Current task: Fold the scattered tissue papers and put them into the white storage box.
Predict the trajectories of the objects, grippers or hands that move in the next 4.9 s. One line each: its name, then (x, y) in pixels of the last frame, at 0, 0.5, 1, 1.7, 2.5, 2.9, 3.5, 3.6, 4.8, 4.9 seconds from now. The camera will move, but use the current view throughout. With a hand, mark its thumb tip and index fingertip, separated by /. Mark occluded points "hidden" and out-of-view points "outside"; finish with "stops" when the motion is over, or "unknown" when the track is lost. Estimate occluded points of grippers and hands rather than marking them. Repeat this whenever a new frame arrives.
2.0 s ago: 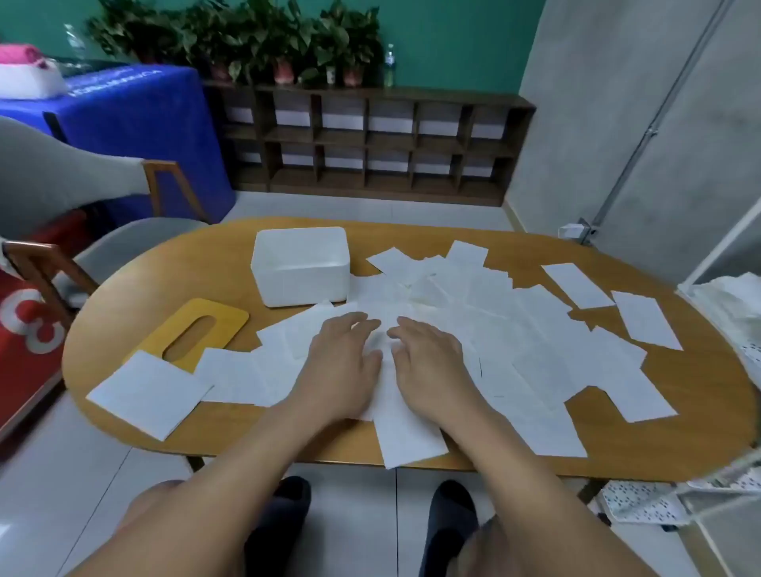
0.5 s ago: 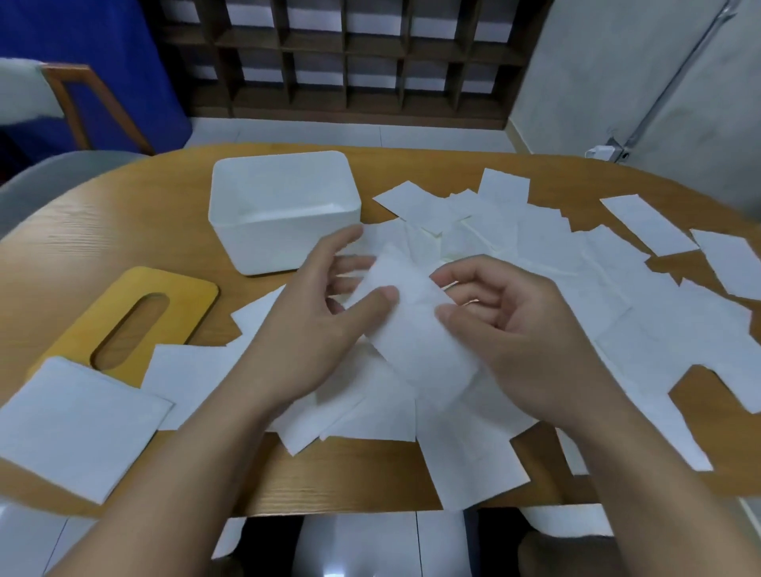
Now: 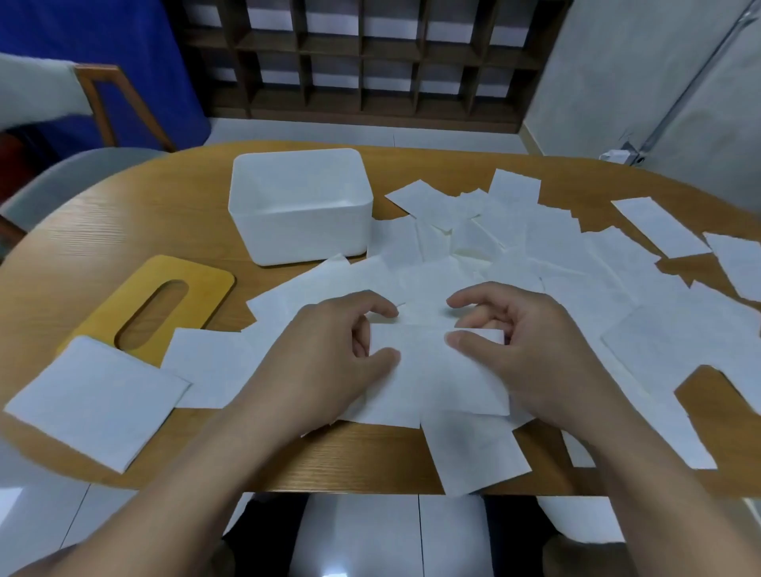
white tissue paper: (438, 371) (401, 368) (401, 368) (401, 368) hidden hidden hidden hidden hidden hidden
white tissue paper: (336, 378) (336, 378) (327, 379) (360, 299) (448, 368) (440, 366) hidden hidden hidden hidden
white tissue paper: hidden hidden hidden (322, 383) hidden hidden (321, 368) (317, 365) (438, 353) (440, 358)
left hand: (397, 350)/(399, 314) (336, 309)/(363, 292) (313, 336)/(349, 311) (335, 284)/(343, 288) (410, 319)/(397, 335) (401, 319)/(393, 328) (313, 292)/(329, 299) (308, 298)/(327, 298) (393, 313)/(395, 308) (398, 324)/(401, 315)
right hand: (451, 332)/(451, 305) (442, 326)/(447, 294) (375, 349)/(378, 338) (395, 312)/(393, 253) (472, 330)/(479, 325) (470, 328)/(479, 311) (335, 341)/(352, 343) (324, 346)/(348, 340) (465, 317)/(476, 307) (466, 331)/(476, 318)

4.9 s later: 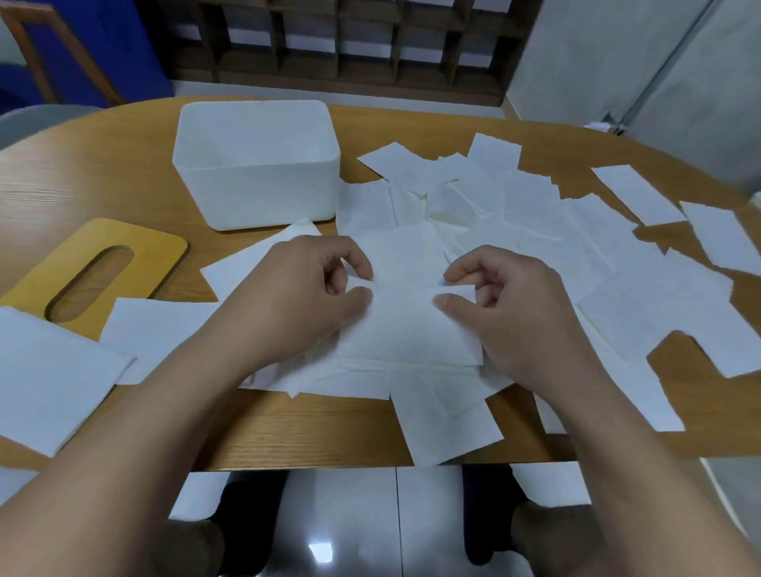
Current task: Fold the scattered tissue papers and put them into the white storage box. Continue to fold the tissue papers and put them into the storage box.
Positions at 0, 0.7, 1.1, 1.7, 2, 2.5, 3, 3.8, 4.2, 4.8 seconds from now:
white tissue paper: (410, 325) (415, 326) (419, 278) (400, 273) (397, 271) (383, 249) (255, 111) (257, 159) stops
left hand: (368, 291)/(370, 281) (401, 316)/(389, 289) (395, 267)/(388, 253) (369, 271)/(353, 189) (359, 263)/(349, 186) (340, 254)/(314, 186) (211, 139)/(228, 119) (230, 149)/(224, 158) (223, 130)/(225, 143) (314, 147)/(325, 141)
right hand: (439, 298)/(450, 284) (428, 314)/(437, 294) (447, 259)/(452, 258) (423, 272)/(440, 228) (420, 263)/(441, 226) (414, 253)/(433, 209) (336, 140)/(339, 123) (310, 144)/(297, 151) (281, 153)/(289, 142) (339, 150)/(349, 154)

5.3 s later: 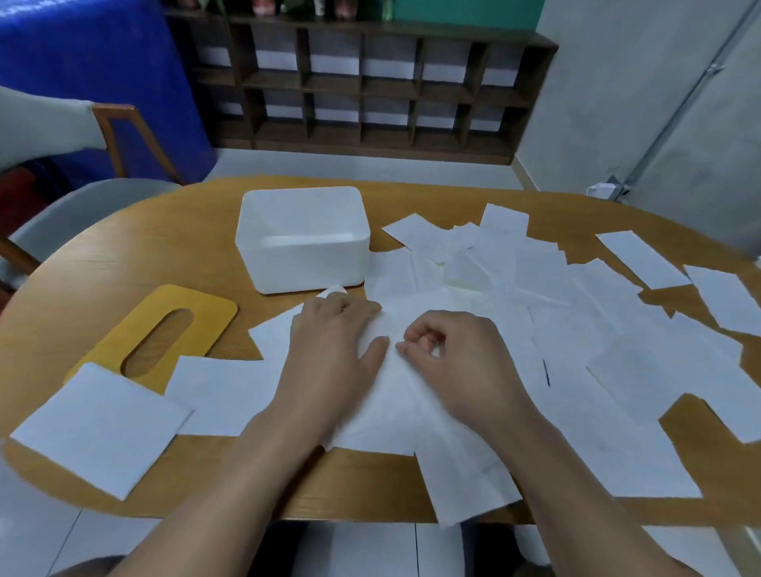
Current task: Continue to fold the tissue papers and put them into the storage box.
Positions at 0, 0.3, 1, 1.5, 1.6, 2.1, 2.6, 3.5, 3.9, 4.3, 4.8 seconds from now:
white tissue paper: (383, 387) (380, 390) (370, 361) (437, 379) (442, 387) (434, 391) hidden hidden hidden hidden hidden
white tissue paper: hidden hidden hidden hidden hidden (366, 367) (362, 359) (410, 323) (440, 380) (444, 390) hidden
left hand: (382, 336)/(378, 310) (391, 332)/(372, 292) (367, 301)/(363, 300) (399, 344)/(398, 333) (405, 354)/(405, 343) (354, 324)/(379, 314) (347, 328)/(362, 318) (375, 317)/(381, 309) (414, 347)/(415, 321) (418, 360)/(416, 329) (338, 326)/(370, 315)
right hand: (403, 345)/(410, 348) (397, 347)/(407, 357) (393, 351)/(392, 337) (461, 339)/(459, 338) (461, 349)/(461, 349) (436, 358)/(439, 347) (382, 342)/(385, 324) (460, 298)/(450, 285) (469, 352)/(468, 352) (471, 366)/(477, 356) (394, 348)/(398, 341)

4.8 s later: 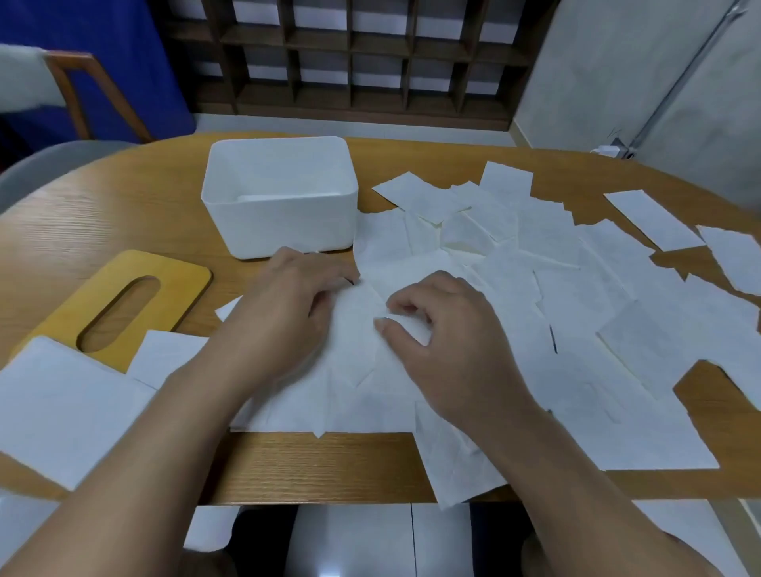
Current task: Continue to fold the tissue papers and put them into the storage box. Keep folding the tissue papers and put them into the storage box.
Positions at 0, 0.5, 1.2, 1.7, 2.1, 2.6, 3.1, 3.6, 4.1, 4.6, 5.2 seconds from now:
white tissue paper: (353, 333) (340, 336) (339, 275) (420, 317) (446, 355) (454, 362) (451, 347) (421, 307) (412, 306) (425, 307) (390, 257)
left hand: (323, 292)/(359, 279) (315, 305)/(349, 276) (308, 257)/(316, 252) (384, 281)/(388, 291) (419, 319)/(410, 328) (443, 350)/(433, 314) (437, 347)/(430, 326) (398, 305)/(391, 271) (388, 298)/(363, 237) (391, 294)/(359, 233) (350, 261)/(351, 259)
right hand: (386, 315)/(390, 307) (353, 305)/(358, 295) (369, 264)/(370, 258) (472, 282)/(468, 293) (480, 334)/(484, 322) (467, 350)/(475, 306) (466, 347)/(476, 344) (444, 304)/(457, 273) (440, 306)/(446, 273) (460, 294)/(463, 273) (448, 276)/(464, 266)

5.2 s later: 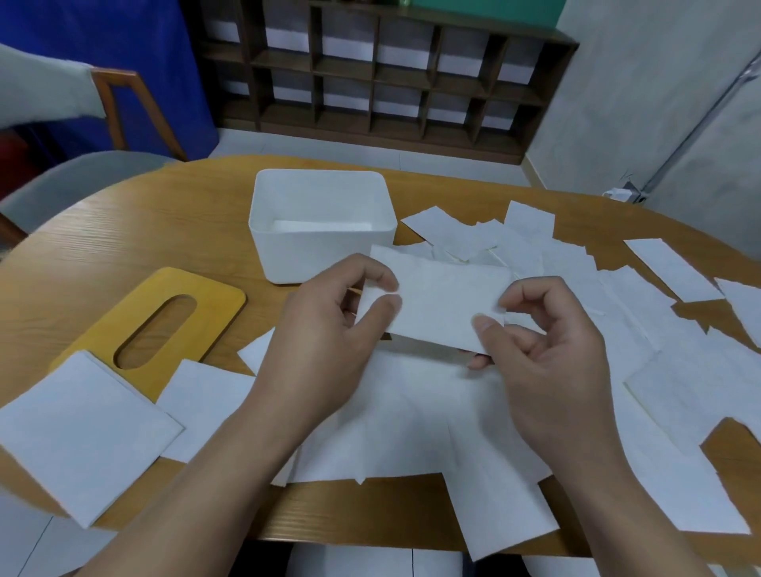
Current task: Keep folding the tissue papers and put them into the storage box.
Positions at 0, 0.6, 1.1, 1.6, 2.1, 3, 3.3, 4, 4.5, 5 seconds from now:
white tissue paper: (435, 299) (319, 194) (318, 218) (329, 223) stops
white tissue paper: (258, 351) (258, 351) (258, 351) (258, 351) (258, 351) (345, 323) (369, 279) (482, 349) (484, 372) (447, 367)
left hand: (393, 299)/(395, 297) (272, 179)/(286, 185) (276, 189)/(292, 204) (310, 203)/(316, 193) (400, 335)/(401, 343) (324, 322)/(318, 324) (347, 279)/(346, 274) (448, 314)/(445, 318) (450, 354)/(457, 329) (387, 310)/(388, 331)
right hand: (487, 320)/(504, 312) (362, 185)/(359, 180) (359, 198)/(351, 213) (377, 191)/(366, 196) (416, 334)/(412, 339) (402, 353)/(400, 358) (405, 328)/(424, 274) (536, 322)/(527, 317) (520, 360)/(531, 330) (462, 362)/(464, 339)

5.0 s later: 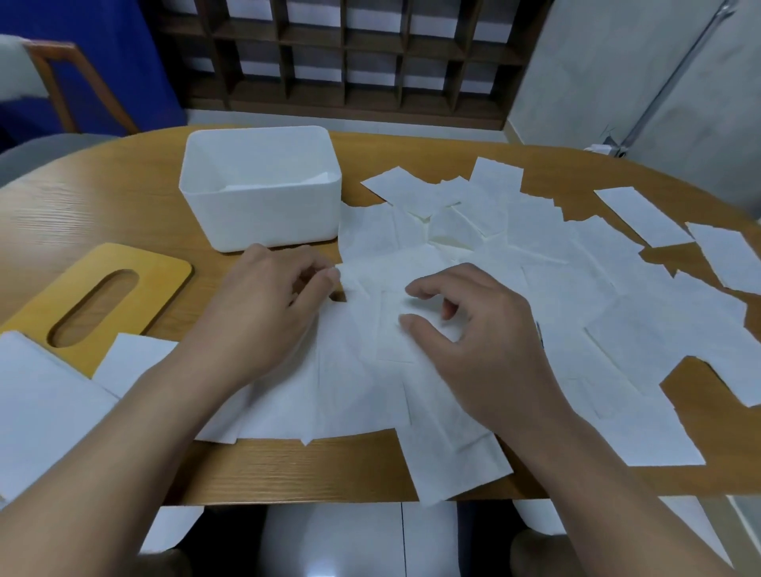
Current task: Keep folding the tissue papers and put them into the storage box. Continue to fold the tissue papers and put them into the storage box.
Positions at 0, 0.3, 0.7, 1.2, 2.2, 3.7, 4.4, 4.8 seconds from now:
white tissue paper: (359, 375) (359, 375) (353, 378) (332, 342) (453, 322) hidden hidden hidden
white tissue paper: (283, 399) (283, 399) (283, 399) (283, 399) (283, 399) (289, 375) (399, 310) (445, 322)
left hand: (332, 269)/(337, 291) (313, 275)/(332, 282) (318, 283)/(335, 273) (322, 253)/(336, 248) (409, 283)/(397, 300) (298, 316)/(318, 298) (368, 275)/(373, 236) (403, 296)/(412, 279)
right hand: (413, 318)/(414, 293) (371, 323)/(374, 306) (351, 323)/(358, 319) (358, 323)/(364, 343) (492, 300)/(498, 284) (319, 327)/(327, 342) (454, 285)/(459, 269) (487, 291)/(485, 278)

